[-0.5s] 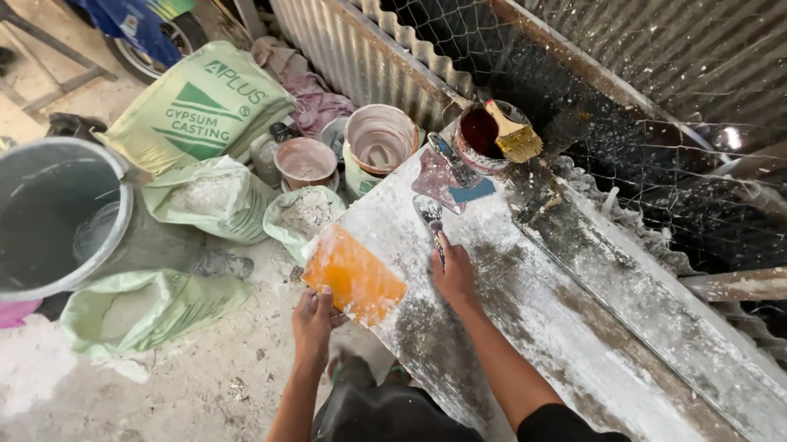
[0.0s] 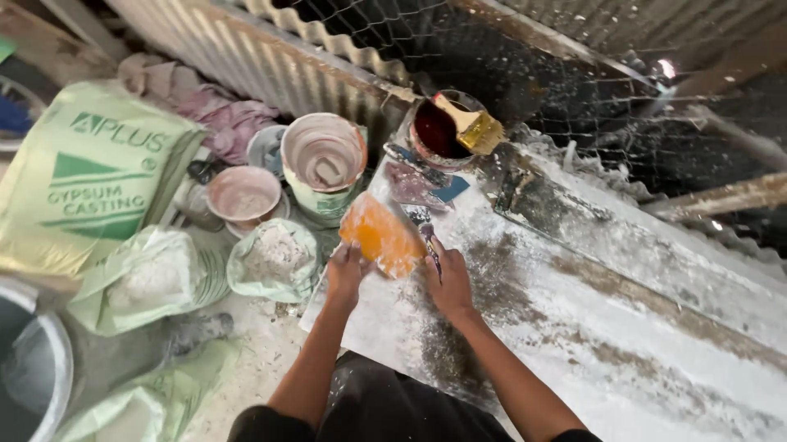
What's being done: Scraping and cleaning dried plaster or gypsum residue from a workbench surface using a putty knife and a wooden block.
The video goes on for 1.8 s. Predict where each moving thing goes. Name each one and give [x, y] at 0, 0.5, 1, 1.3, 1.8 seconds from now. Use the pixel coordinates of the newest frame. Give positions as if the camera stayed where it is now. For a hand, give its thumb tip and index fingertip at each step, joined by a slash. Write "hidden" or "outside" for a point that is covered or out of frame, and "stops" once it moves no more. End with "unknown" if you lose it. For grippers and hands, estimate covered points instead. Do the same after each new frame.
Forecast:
orange plastic scraper: [381, 233] [392, 179] [396, 167] stops
metal putty knife with dark handle: [430, 242] [433, 264] [428, 238] [428, 177] [426, 187]
left hand: [356, 245]/[363, 247] [391, 197]/[388, 201] [430, 249]/[430, 254] [411, 199]/[412, 181] [498, 205]/[509, 181]
right hand: [429, 260]/[435, 237] [437, 300]/[444, 276] [425, 283]/[439, 265] [462, 286]/[470, 271] [539, 309]/[555, 298]

